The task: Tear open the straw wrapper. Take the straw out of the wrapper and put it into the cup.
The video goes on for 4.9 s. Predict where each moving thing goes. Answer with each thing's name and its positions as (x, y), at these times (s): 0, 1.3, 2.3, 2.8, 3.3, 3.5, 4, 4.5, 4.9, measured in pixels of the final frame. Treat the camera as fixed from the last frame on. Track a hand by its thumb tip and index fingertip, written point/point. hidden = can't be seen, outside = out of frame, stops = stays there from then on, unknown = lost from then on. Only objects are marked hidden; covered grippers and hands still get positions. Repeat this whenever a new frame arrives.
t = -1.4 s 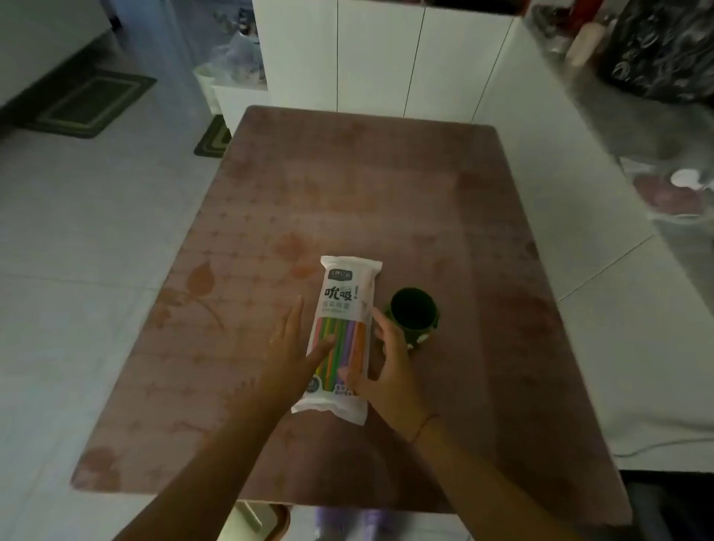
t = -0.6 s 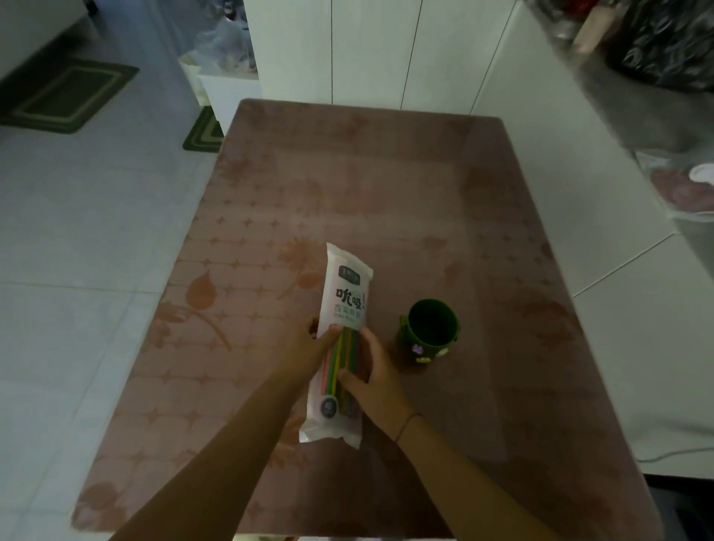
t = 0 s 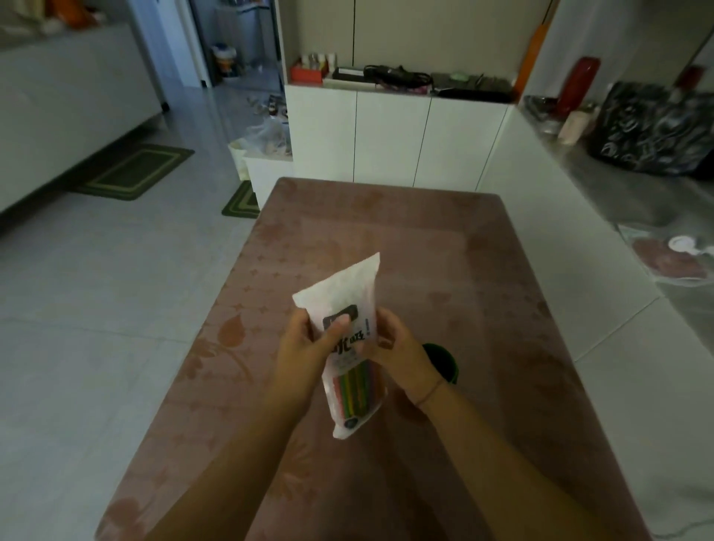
white plastic straw package: (348, 346) (387, 376) (396, 379) (398, 379) (394, 380) (397, 363) (405, 335) (411, 342) (417, 331)
left hand: (349, 321)/(337, 307) (388, 326)/(396, 327) (391, 329)/(400, 335) (392, 330)/(402, 337) (382, 325)/(391, 335) (369, 310)/(380, 316) (383, 318)/(391, 323) (383, 302)/(387, 308) (393, 328)/(425, 356)
right hand: (351, 339)/(359, 311) (396, 322)/(393, 332) (400, 328)/(400, 339) (402, 329)/(401, 341) (409, 329)/(404, 340) (431, 318)/(427, 327) (431, 320)/(435, 318) (440, 324)/(430, 311) (449, 311)/(435, 307)

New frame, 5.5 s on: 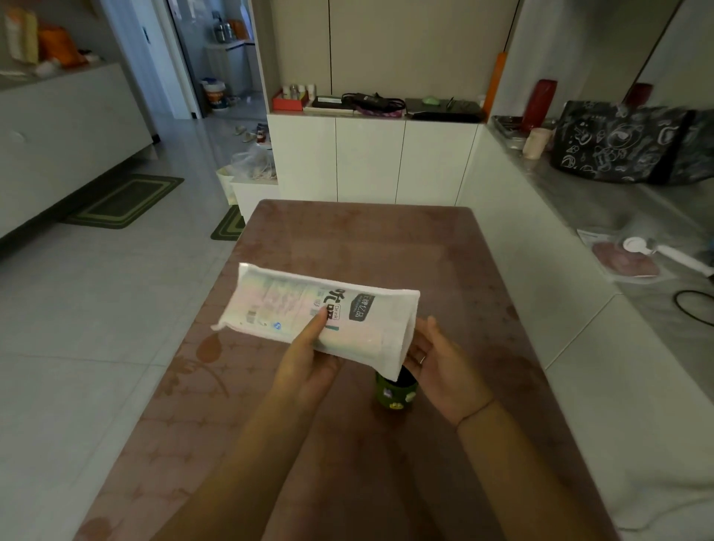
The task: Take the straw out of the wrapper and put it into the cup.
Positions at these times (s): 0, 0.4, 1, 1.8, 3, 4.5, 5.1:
white plastic straw package: (320, 317) (302, 290) (290, 323) (290, 345) (247, 348) (271, 306) (277, 331)
bunch of thin green, pink and orange straws: hidden hidden (407, 346) (431, 344) (477, 335) (433, 359) (433, 359)
left hand: (332, 310)/(331, 296) (346, 314)/(333, 293) (313, 320)/(308, 302) (313, 335)/(300, 324) (270, 337)/(258, 329) (312, 315)/(294, 297) (306, 324)/(295, 308)
right hand: (426, 316)/(398, 314) (409, 325)/(373, 322) (392, 334)/(390, 332) (413, 328)/(405, 324) (469, 321)/(465, 325) (408, 323)/(379, 326) (374, 320)/(370, 322)

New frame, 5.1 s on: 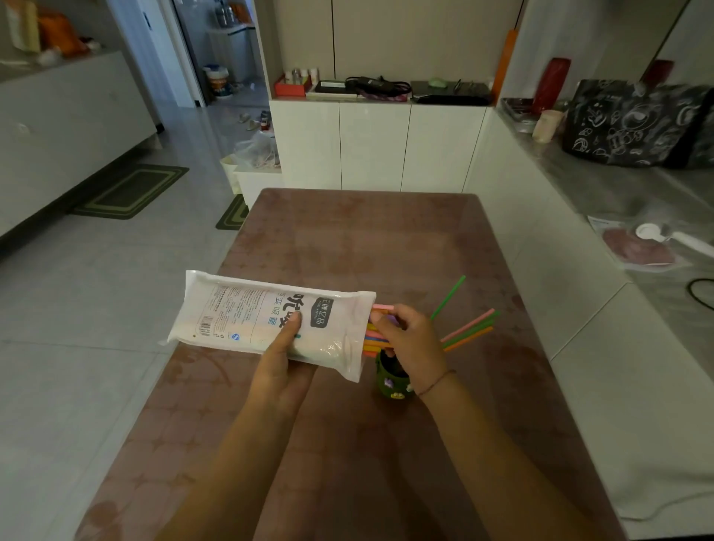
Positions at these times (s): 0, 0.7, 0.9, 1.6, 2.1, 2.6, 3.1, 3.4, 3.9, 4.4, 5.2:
white plastic straw package: (274, 321) (285, 340) (266, 341) (262, 334) (257, 338) (244, 347) (246, 345) (250, 345) (253, 348) (260, 348) (269, 341)
bunch of purple, yellow, green, pink and orange straws: (377, 327) (381, 315) (388, 306) (405, 306) (439, 313) (495, 316) (523, 317) (515, 315) (435, 339) stops
left hand: (304, 315)/(293, 298) (302, 327)/(295, 319) (287, 328)/(278, 320) (289, 323)/(277, 316) (282, 327)/(270, 320) (272, 334)/(258, 328) (274, 334)/(260, 327) (277, 334)/(263, 327) (281, 337)/(266, 329) (286, 339)/(274, 329) (293, 334)/(281, 323)
right hand: (373, 311)/(369, 313) (392, 302)/(387, 303) (423, 287)/(421, 292) (421, 292)/(415, 289) (433, 295)/(427, 294) (493, 292)/(488, 293) (513, 293)/(513, 305) (499, 289)/(500, 306) (440, 311)/(447, 310) (454, 310)/(457, 309) (472, 297)/(472, 285)

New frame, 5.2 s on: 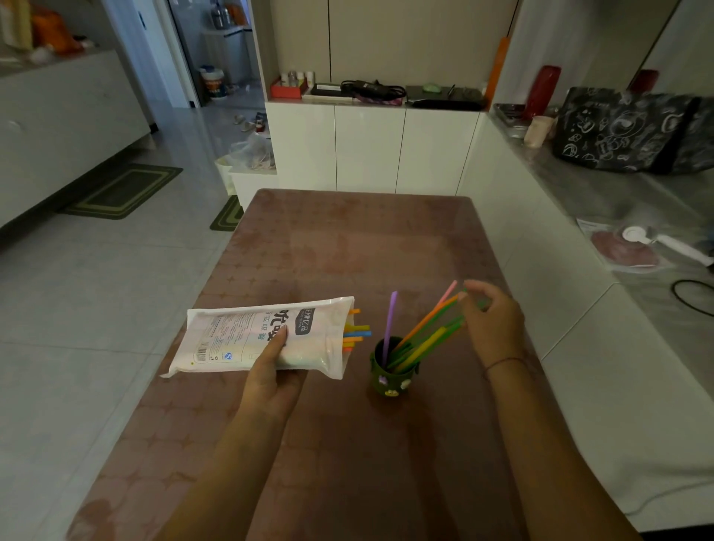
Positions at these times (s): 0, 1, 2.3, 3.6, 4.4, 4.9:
white plastic straw package: (266, 338) (266, 295) (245, 329) (247, 337) (262, 330) (267, 316)
bunch of orange and blue straws: hidden (394, 335) (399, 323) (436, 330) (446, 325) (446, 325)
left hand: (289, 331)/(278, 320) (316, 310)/(296, 286) (281, 323)/(266, 314) (284, 332)/(272, 320) (296, 327)/(279, 315) (305, 317)/(290, 300)
right hand: (464, 295)/(464, 283) (381, 304)/(367, 297) (411, 305)/(406, 300) (425, 322)/(434, 330) (434, 326)/(438, 337) (418, 301)/(402, 304)

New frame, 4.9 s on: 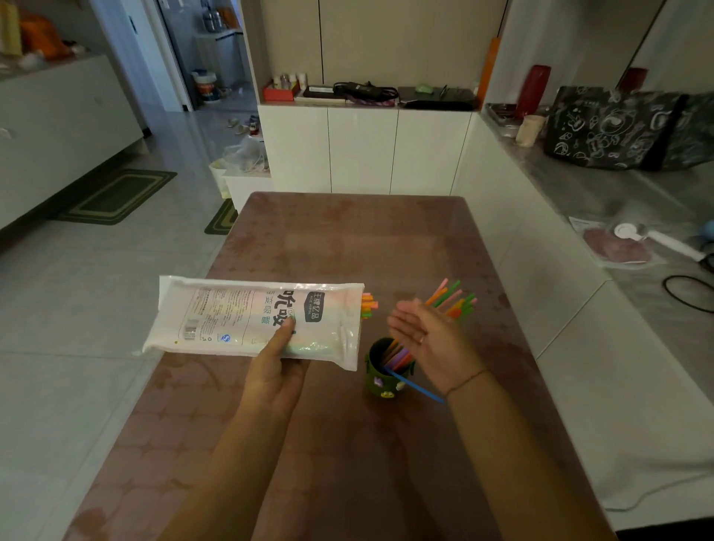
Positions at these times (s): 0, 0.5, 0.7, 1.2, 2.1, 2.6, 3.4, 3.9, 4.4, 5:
white plastic straw package: (259, 320) (250, 300) (249, 311) (245, 334) (259, 333) (224, 338) (246, 342) (255, 339) (259, 318) (250, 301)
bunch of pink, orange and yellow straws: hidden (376, 330) (364, 343) (364, 333) (395, 320) (435, 310) (418, 330) (418, 316) stops
left hand: (297, 320)/(283, 303) (299, 315)/(281, 289) (286, 317)/(271, 295) (278, 329)/(264, 313) (287, 327)/(272, 315) (255, 328)/(242, 317) (276, 334)/(264, 322) (283, 331)/(269, 318) (289, 316)/(275, 300) (312, 325)/(298, 300)
right hand: (410, 302)/(394, 305) (375, 296)/(353, 296) (362, 311)/(346, 315) (383, 319)/(378, 316) (380, 306)/(376, 303) (460, 289)/(456, 290) (444, 308)/(446, 311) (441, 310)/(448, 303) (387, 308)/(373, 305) (376, 301)/(347, 300)

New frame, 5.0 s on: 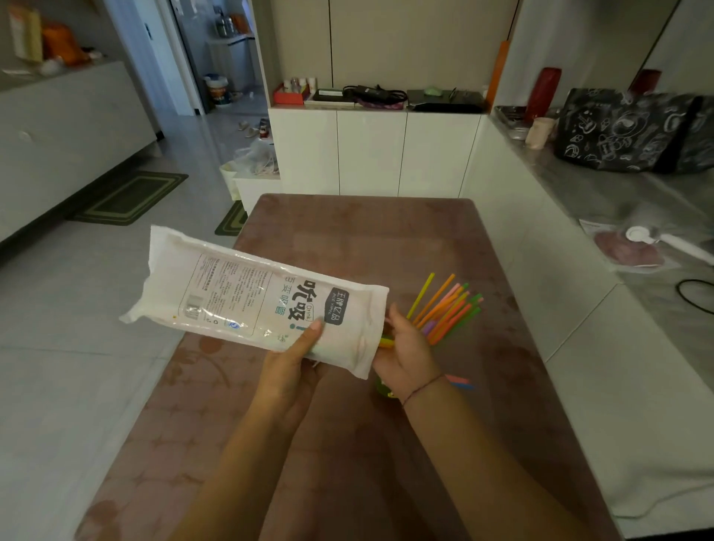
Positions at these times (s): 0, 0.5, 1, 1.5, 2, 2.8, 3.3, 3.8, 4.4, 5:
white plastic straw package: (261, 299) (248, 309) (245, 332) (265, 334) (255, 340) (233, 347) (240, 345) (248, 340) (249, 339) (259, 314)
bunch of yellow, green and orange straws: (386, 340) (375, 334) (385, 313) (402, 318) (408, 315) (453, 300) (443, 312) (430, 321) (417, 326) (417, 326)
left hand: (321, 323)/(307, 299) (309, 325)/(294, 302) (295, 328)/(281, 315) (309, 332)/(295, 319) (300, 334)/(285, 323) (277, 336)/(264, 328) (283, 336)/(270, 327) (290, 332)/(277, 324) (291, 332)/(277, 323) (309, 317)/(294, 298)
right hand: (384, 301)/(356, 299) (372, 317)/(367, 311) (393, 305)/(390, 306) (384, 306)/(379, 299) (392, 305)/(386, 304) (459, 284)/(452, 290) (439, 302)/(445, 325) (447, 299)/(454, 309) (451, 298)/(451, 296) (427, 273)/(419, 268)

